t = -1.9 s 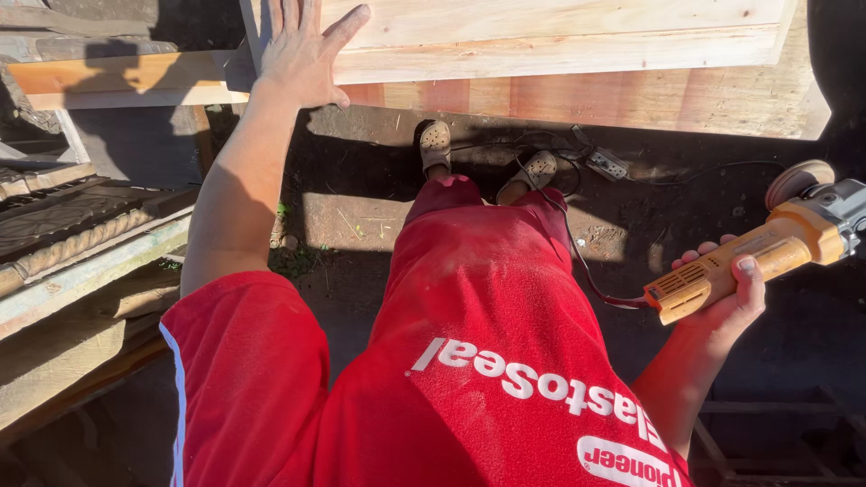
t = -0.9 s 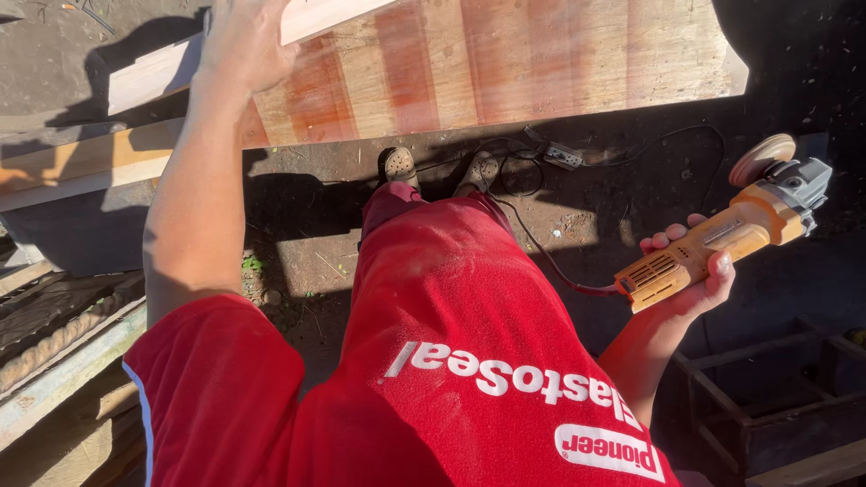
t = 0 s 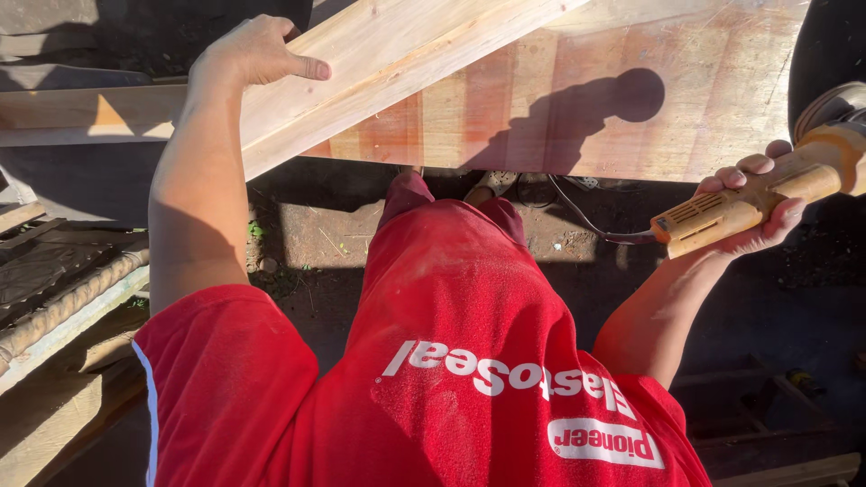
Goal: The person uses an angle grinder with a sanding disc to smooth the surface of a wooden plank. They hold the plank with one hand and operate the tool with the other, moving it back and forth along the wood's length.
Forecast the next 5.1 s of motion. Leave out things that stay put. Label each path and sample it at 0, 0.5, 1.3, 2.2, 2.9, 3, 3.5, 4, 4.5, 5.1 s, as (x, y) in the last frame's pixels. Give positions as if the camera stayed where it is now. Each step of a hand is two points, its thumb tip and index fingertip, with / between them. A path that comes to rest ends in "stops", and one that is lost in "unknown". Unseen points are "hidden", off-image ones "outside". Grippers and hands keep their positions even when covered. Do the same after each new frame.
orange angle grinder with sanding disc: (778, 183) (763, 155) (672, 124) (754, 141) stops
pale sanded wooden plank: (392, 54) (441, 61) (484, 43) (757, 318) outside outside outside hidden hidden hidden
yellowish wooden plank with mitred ends: (81, 115) (81, 115) (81, 115) (81, 115) (81, 115) (81, 115) (81, 115) (81, 115) (81, 115) (130, 81)
left hand: (332, 86)/(294, 35) (345, 122)/(311, 67) (385, 137)/(394, 38) (661, 288)/(760, 255) outside outside (563, 422)/(587, 415) (444, 68)/(431, 44) (258, 40)/(258, 57) (95, 118)/(116, 94)
right hand: (796, 210)/(785, 154) (721, 163)/(769, 144) (676, 107)/(714, 108) (515, 365)/(519, 370) (506, 412)/(495, 408) (511, 409)/(500, 405) (469, 386)/(458, 391) (518, 366)/(508, 375) (495, 287)/(496, 303) (513, 279)/(518, 289)

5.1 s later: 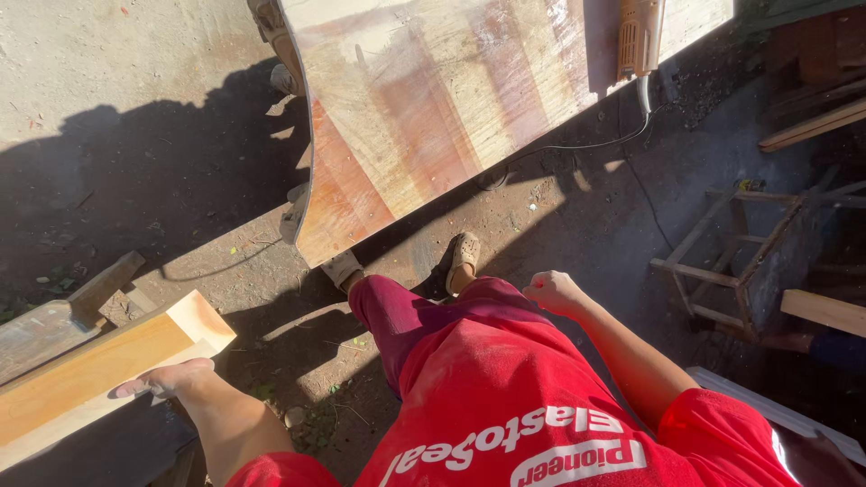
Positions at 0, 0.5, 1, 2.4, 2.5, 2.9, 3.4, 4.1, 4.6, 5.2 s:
orange angle grinder with sanding disc: (640, 30) (640, 30) (640, 30) (452, 5) outside outside (543, 21) (606, 132) (580, 87) (522, 94)
yellowish wooden plank with mitred ends: (88, 386) (289, 462) (380, 444) (291, 384) (300, 370) (521, 403) (516, 17) outside outside (298, 69)
left hand: (86, 405)/(95, 362) (283, 337)/(274, 319) (317, 351)/(310, 327) (142, 400)/(108, 368) (166, 371)/(124, 342) (282, 293)/(190, 253) (335, 165)/(288, 128) (359, 22)/outside (350, 96)/(350, 16) (560, 232)/(623, 207)
right hand: (524, 294)/(535, 299) (482, 315)/(483, 308) (361, 371)/(334, 346) (512, 90)/(577, 49) (492, 92)/(561, 42) (500, 61)/(565, 9) (663, 128)/(639, 73) (698, 196)/(683, 128) (682, 123)/(661, 78) (619, 142)/(578, 94)

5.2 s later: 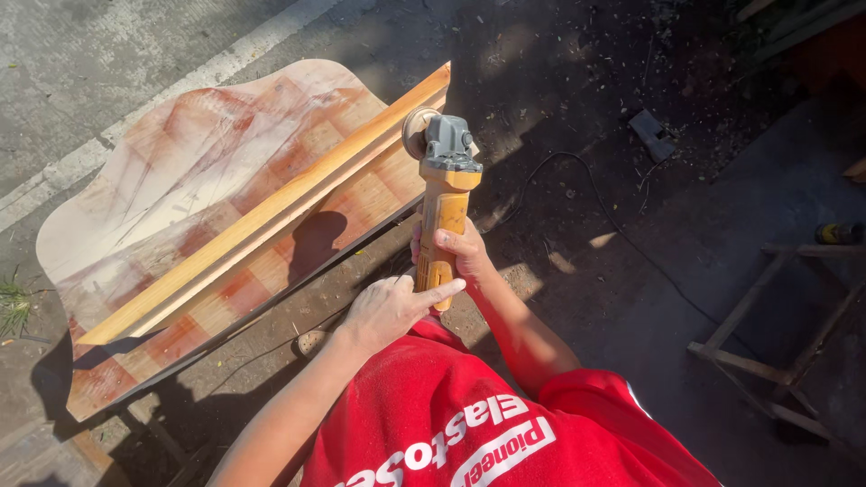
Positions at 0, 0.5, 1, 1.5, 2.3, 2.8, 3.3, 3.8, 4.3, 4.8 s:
orange angle grinder with sanding disc: (445, 206) (360, 137) (363, 157) (371, 151) (385, 192) (349, 190) (365, 177) (458, 124) (524, 85) (618, 18)
yellowish wooden plank with mitred ends: (271, 216) (271, 216) (271, 216) (271, 216) (366, 70) (379, 66) (397, 70) (408, 83) (388, 133) (397, 146)
left hand: (432, 303)/(466, 280) (398, 247)/(410, 222) (420, 250)/(416, 217) (426, 259)/(420, 219) (267, 130)/(272, 148) (288, 130)/(291, 146) (291, 133)/(290, 142) (289, 143)/(289, 134) (229, 196)/(222, 194) (221, 221)/(212, 217)
right hand: (441, 235)/(427, 206) (373, 181)/(356, 160) (377, 192)/(361, 178) (381, 189)/(364, 163) (395, 233)/(392, 221) (360, 227)/(353, 205) (374, 211)/(369, 193) (462, 155)/(458, 144) (529, 115)/(522, 105) (617, 45)/(605, 45)

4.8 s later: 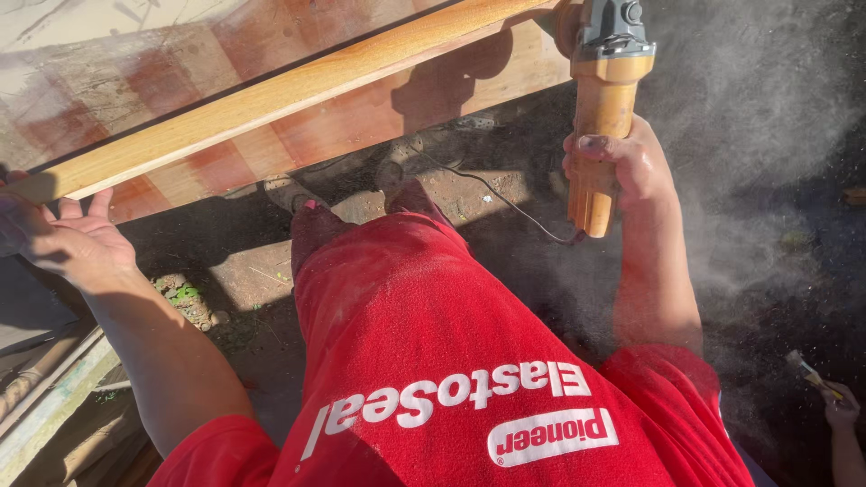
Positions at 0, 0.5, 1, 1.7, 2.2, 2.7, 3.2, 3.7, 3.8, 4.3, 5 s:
orange angle grinder with sanding disc: (605, 101) (447, 161) (429, 156) (489, 119) (293, 192) (224, 221) (443, 155) (570, 110) (594, 103) (432, 171) (136, 216)
yellowish wooden plank with mitred ends: (311, 84) (313, 83) (300, 86) (303, 74) (293, 56) (339, 58) (340, 68) (281, 91) (284, 91) (338, 71) (284, 69)
left hand: (6, 209)/outside outside outside outside (50, 163)/(41, 161) (115, 125)/(104, 111) (106, 135)/(95, 127) (7, 195)/(4, 188) (1, 198)/outside (149, 171)/(58, 153) (140, 156)/(69, 149)
right hand: (586, 145)/(579, 120) (450, 219)/(439, 172) (432, 209)/(425, 168) (481, 172)/(473, 143) (304, 247)/(296, 207) (246, 279)/(237, 227) (436, 208)/(436, 171) (561, 151)/(552, 126) (582, 137)/(572, 113) (428, 228)/(416, 185) (167, 268)/(163, 231)

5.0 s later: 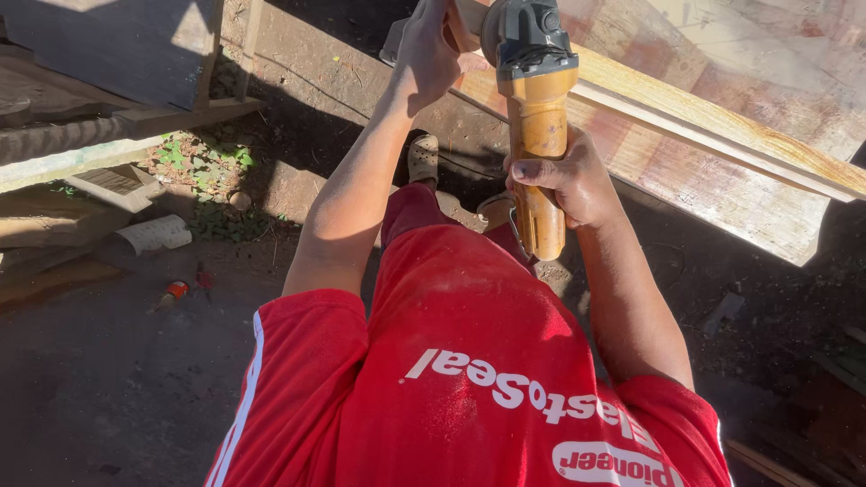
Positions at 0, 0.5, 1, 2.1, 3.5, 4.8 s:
orange angle grinder with sanding disc: (537, 119) (570, 137) (542, 116) (596, 146) (795, 261) (828, 264)
yellowish wooden plank with mitred ends: (663, 108) (656, 94) (641, 94) (662, 96) (639, 118) (671, 135)
left hand: (487, 60)/(461, 12) (487, 56)/outside (484, 51)/outside (475, 55)/outside (473, 32)/(456, 9) (580, 131)/(612, 89)
right hand: (519, 173)/(520, 141) (546, 172)/(544, 149) (515, 150)/(514, 130) (571, 177)/(563, 157) (776, 270)/(756, 259) (805, 290)/(797, 273)

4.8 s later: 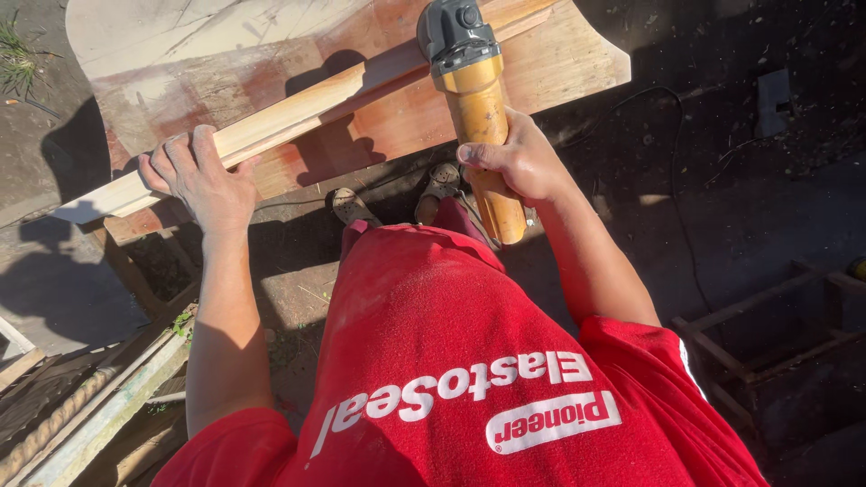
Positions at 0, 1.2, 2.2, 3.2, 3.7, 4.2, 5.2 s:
orange angle grinder with sanding disc: (476, 108) (551, 75) (217, 236) (384, 182) (571, 96) (555, 115) (593, 79)
yellowish wooden plank with mitred ends: (325, 103) (298, 114) (304, 128) (315, 134) (357, 105) (394, 103) (372, 101)
left hand: (253, 168)/(208, 135) (249, 165)/(206, 137) (129, 203)/(130, 186) (127, 191)/(113, 189) (121, 193)/(105, 195) (236, 173)/(153, 143) (326, 147)/(293, 106)
right hand: (471, 150)/(476, 131) (538, 116)/(531, 101) (229, 281)/(236, 248) (377, 218)/(385, 196) (556, 130)/(553, 116) (548, 148)/(544, 130) (579, 112)/(573, 100)

